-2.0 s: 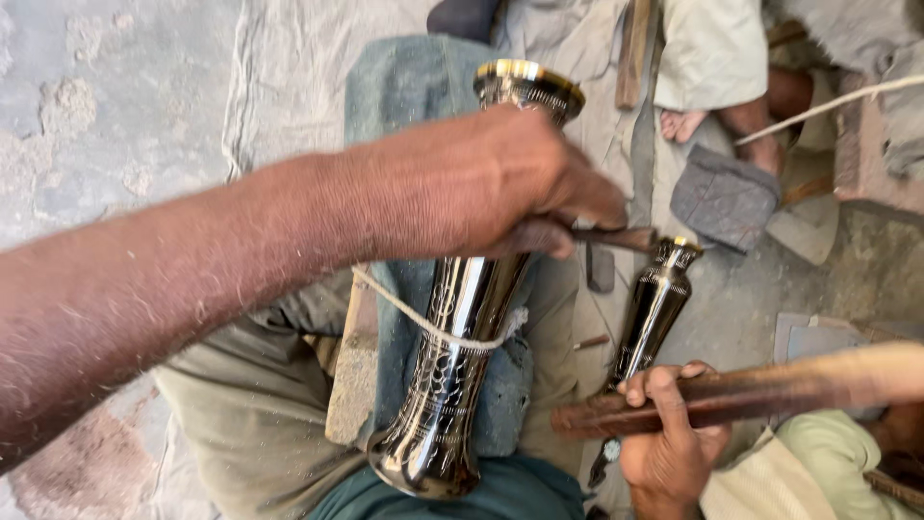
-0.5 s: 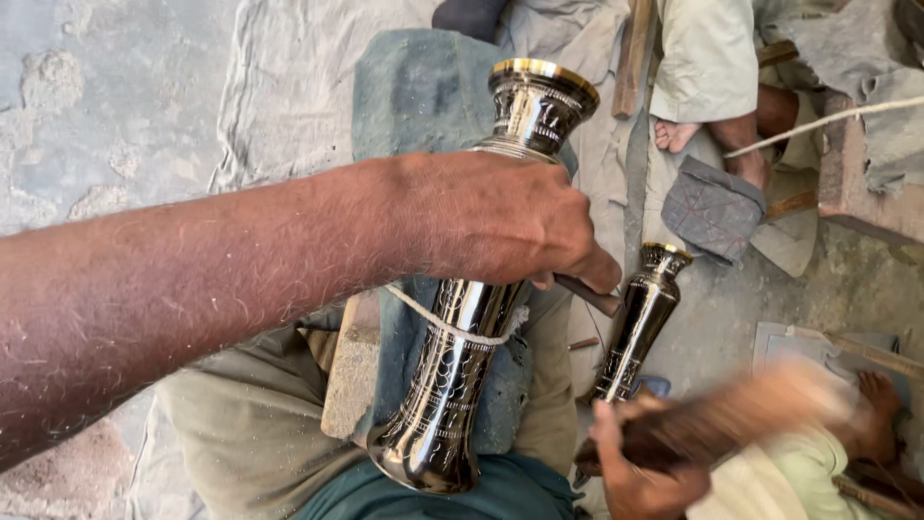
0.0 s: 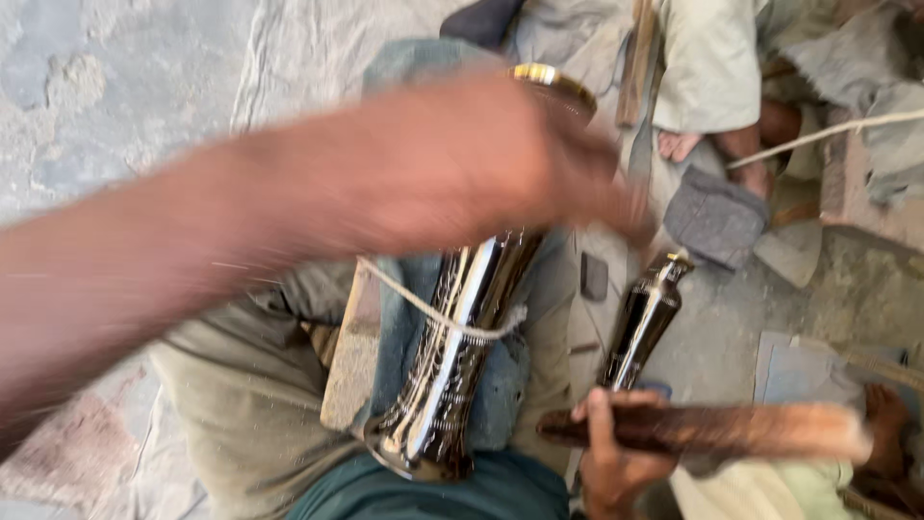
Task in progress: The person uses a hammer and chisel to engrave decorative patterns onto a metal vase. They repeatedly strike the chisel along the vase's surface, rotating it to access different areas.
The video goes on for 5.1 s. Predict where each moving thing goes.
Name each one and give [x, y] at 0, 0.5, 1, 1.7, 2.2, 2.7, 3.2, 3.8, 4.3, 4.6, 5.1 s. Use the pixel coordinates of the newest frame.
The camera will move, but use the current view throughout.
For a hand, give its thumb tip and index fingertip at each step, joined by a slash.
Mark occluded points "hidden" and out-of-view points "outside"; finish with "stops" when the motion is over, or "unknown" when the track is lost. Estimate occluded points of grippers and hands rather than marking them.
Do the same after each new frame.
metal chisel: [614, 224] [430, 249] [491, 178] [511, 185] [402, 276] [376, 370] [517, 482] [554, 209] [599, 245] [594, 241] [533, 187]
wooden stick mallet: [707, 429] [564, 387] [731, 236] [710, 154] [592, 355] [570, 388] [570, 388] [575, 387] [714, 323] [720, 269] [718, 147]
left hand: [607, 216]/[642, 225] [438, 281]/[440, 243] [522, 203]/[489, 193] [537, 195]/[513, 158] [427, 295]/[406, 290] [425, 375]/[407, 364] [544, 493]/[544, 459] [552, 253]/[575, 195] [571, 232]/[614, 219] [569, 230]/[604, 218] [543, 224]/[540, 176]
right hand: [590, 394]/[615, 391] [530, 405]/[552, 367] [714, 310]/[749, 246] [793, 175]/[803, 61] [559, 377]/[588, 321] [454, 439]/[459, 331] [481, 409]/[450, 355] [516, 408]/[553, 339] [582, 372]/[608, 361] [634, 341]/[661, 320] [703, 227]/[730, 195]

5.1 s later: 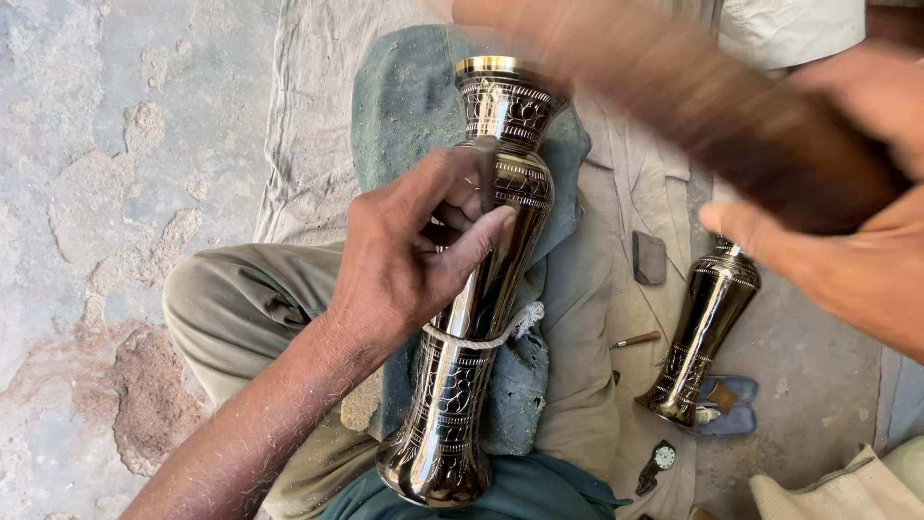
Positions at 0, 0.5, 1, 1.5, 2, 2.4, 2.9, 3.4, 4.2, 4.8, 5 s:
metal chisel: [487, 181] [549, 204] [588, 254] [592, 262] [585, 242] [542, 177] [522, 173] [486, 177] [560, 185] [598, 243] [588, 262]
wooden stick mallet: [693, 101] [686, 206] [706, 350] [663, 344] [739, 308] [805, 271] [690, 154] [690, 84] [844, 146] [755, 319] [721, 340]
left hand: [505, 221]/[492, 166] [552, 228]/[569, 179] [576, 271]/[616, 257] [575, 236]/[608, 239] [553, 209]/[578, 218] [542, 214]/[550, 156] [517, 221]/[513, 163] [512, 206]/[477, 187] [548, 224]/[553, 172] [561, 219]/[606, 215] [560, 236]/[601, 236]
right hand: [722, 202]/[759, 156] [719, 297]/[731, 256] [607, 379]/[630, 375] [571, 392]/[603, 372] [617, 359]/[636, 361] [745, 256]/[779, 256] [740, 208]/[742, 132] [757, 199]/[740, 100] [758, 255]/[784, 236] [653, 361]/[702, 327] [617, 374]/[648, 371]

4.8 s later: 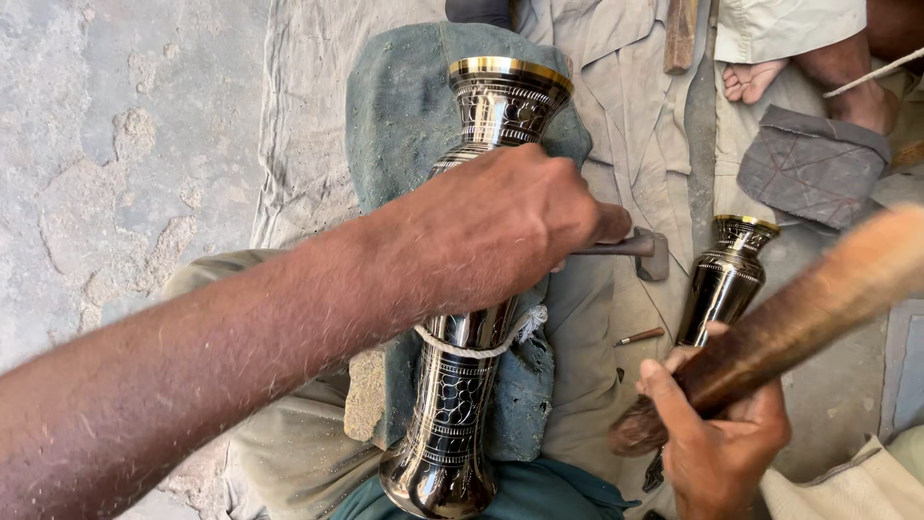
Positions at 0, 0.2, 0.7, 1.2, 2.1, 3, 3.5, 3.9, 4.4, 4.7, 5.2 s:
metal chisel: [603, 248] [594, 269] [576, 224] [507, 189] [576, 297] [590, 273] [581, 296] [548, 236] [486, 193] [460, 184] [434, 181]
wooden stick mallet: [772, 332] [737, 355] [747, 357] [871, 248] [717, 391] [694, 382] [712, 381] [817, 383] [729, 108] [810, 15] [813, 27]
left hand: [566, 225]/[611, 219] [564, 243]/[606, 242] [576, 247]/[609, 212] [511, 237]/[506, 161] [554, 260]/[599, 268] [560, 264]/[624, 261] [562, 262]/[611, 267] [527, 264]/[568, 216] [492, 234]/[494, 169] [475, 228]/[454, 176] [468, 210]/[432, 185]
right hand: [661, 366]/[711, 330] [624, 378]/[655, 375] [636, 367]/[669, 351] [739, 294]/[775, 288] [616, 413]/[645, 405] [605, 417]/[635, 394] [602, 401]/[635, 389] [683, 367]/[715, 368] [763, 244]/[742, 147] [719, 151]/[694, 14] [786, 167]/[723, 78]

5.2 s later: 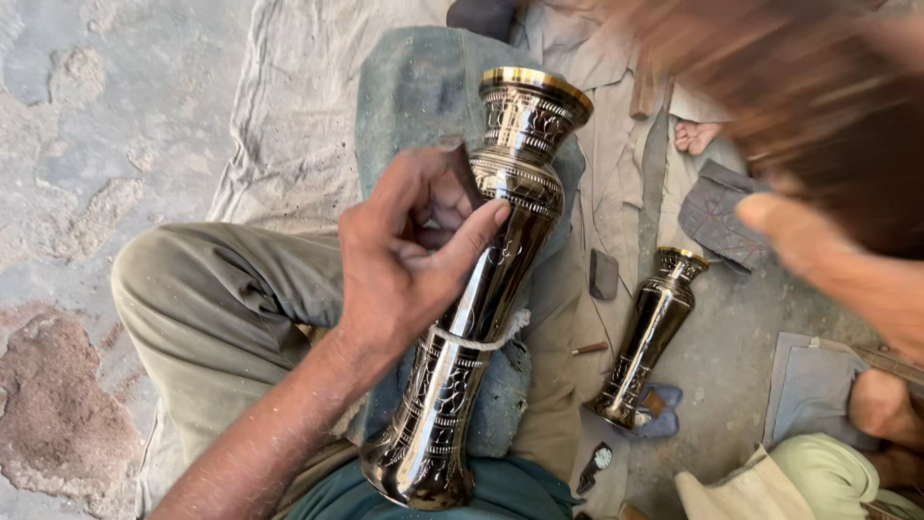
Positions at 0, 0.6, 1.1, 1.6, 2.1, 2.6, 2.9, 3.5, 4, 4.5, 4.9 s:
metal chisel: [468, 181] [490, 175] [542, 180] [592, 240] [592, 253] [570, 204] [545, 181] [507, 178] [506, 209] [514, 210] [578, 204]
wooden stick mallet: [801, 108] [782, 93] [730, 193] [746, 311] [749, 338] [804, 320] [838, 177] [785, 128] [774, 167] [775, 170] [763, 192]
left hand: [495, 211]/[465, 184] [518, 202]/[480, 197] [547, 218]/[538, 174] [569, 246]/[624, 220] [560, 252]/[605, 227] [550, 242]/[576, 185] [538, 221]/[545, 161] [512, 217]/[508, 162] [535, 235]/[492, 222] [533, 239]/[499, 230] [572, 244]/[587, 183]
right hand: [766, 210]/[730, 134] [754, 188]/[722, 113] [762, 233]/[774, 172] [649, 395]/[683, 349] [651, 368]/[684, 346] [728, 311]/[761, 298] [733, 268]/[762, 198] [753, 228]/[763, 169] [761, 252]/[784, 209] [774, 293]/[777, 191] [728, 273]/[786, 179]

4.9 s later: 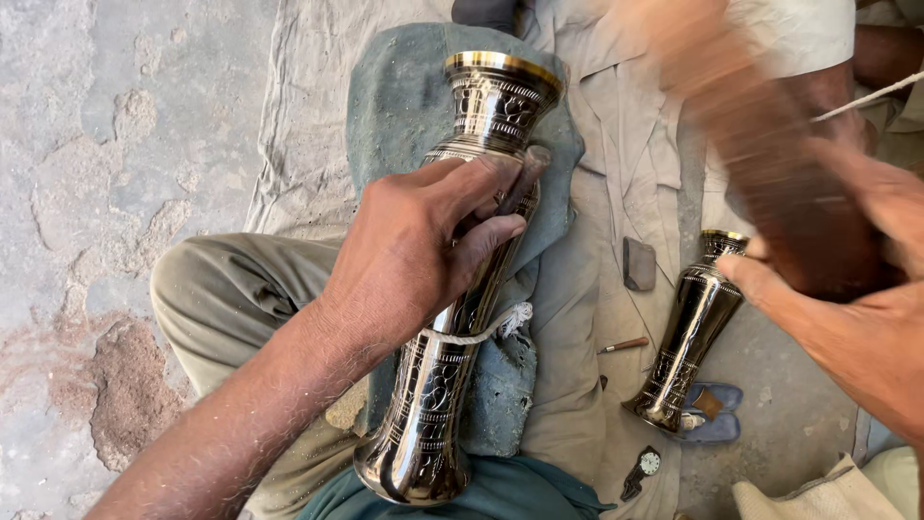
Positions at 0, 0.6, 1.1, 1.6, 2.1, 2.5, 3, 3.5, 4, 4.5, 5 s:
large engraved metal vase: [465, 286] [465, 286] [465, 286] [465, 286] [465, 286] [465, 286] [465, 286] [465, 286] [457, 301] [443, 292] [448, 336]
metal chisel: [521, 183] [565, 232] [563, 272] [550, 269] [435, 184] [429, 189] [415, 219] [342, 314] [392, 399] [430, 401] [458, 475]
wooden stick mallet: [758, 152] [677, 286] [643, 347] [655, 388] [745, 191] [572, 110] [486, 43] [615, 340] [567, 385] stops
left hand: [521, 228]/[529, 160] [532, 254]/[566, 208] [531, 264]/[570, 246] [538, 271]/[572, 268] [459, 228]/[435, 188] [455, 227]/[424, 191] [449, 228]/[414, 203] [370, 328]/[362, 317] [410, 417]/[402, 407] [434, 412]/[421, 412] [437, 438]/[448, 412]
right hand: [724, 250]/[786, 133] [661, 359]/[708, 295] [593, 395]/[651, 354] [583, 401]/[623, 384] [752, 305]/[780, 227] [686, 210]/[634, 67] [616, 222]/outside [581, 354]/[611, 304] [430, 504]/[462, 385] [428, 455]/[422, 373] [560, 460]/[566, 408]

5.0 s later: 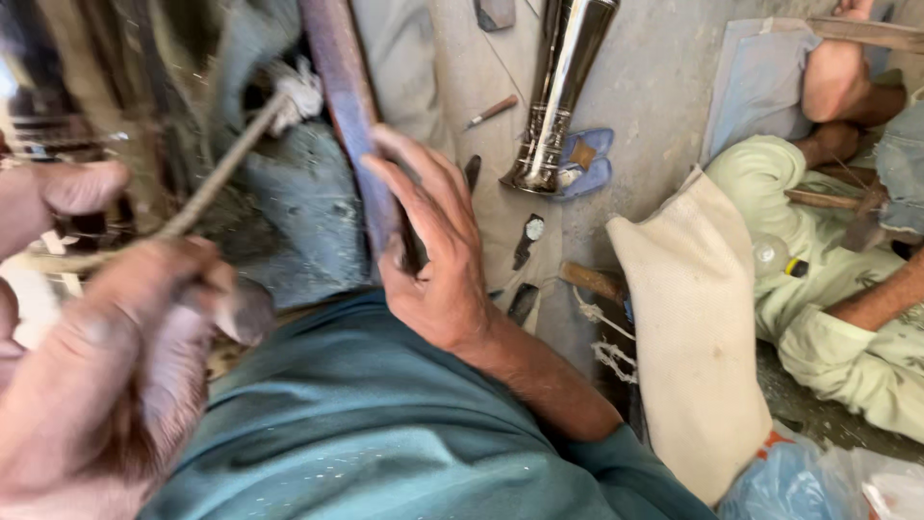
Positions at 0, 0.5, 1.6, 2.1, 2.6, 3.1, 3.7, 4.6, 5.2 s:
large engraved metal vase: [72, 72] outside outside outside outside outside outside outside outside
metal chisel: [224, 303] outside outside outside outside outside outside [58, 298] outside
wooden stick mallet: [354, 123] [420, 65] outside outside outside outside outside [310, 178] outside
left hand: [160, 264]/[154, 218] outside outside [178, 19]/outside outside outside [152, 1]/outside [188, 287]/[101, 274] [137, 19]/outside
right hand: [405, 239]/[388, 168] [453, 199]/[468, 62] [462, 72]/outside [463, 102]/[474, 41] [497, 30]/[524, 6] outside [518, 54]/outside [316, 231]/[305, 173] [462, 150]/[497, 92]

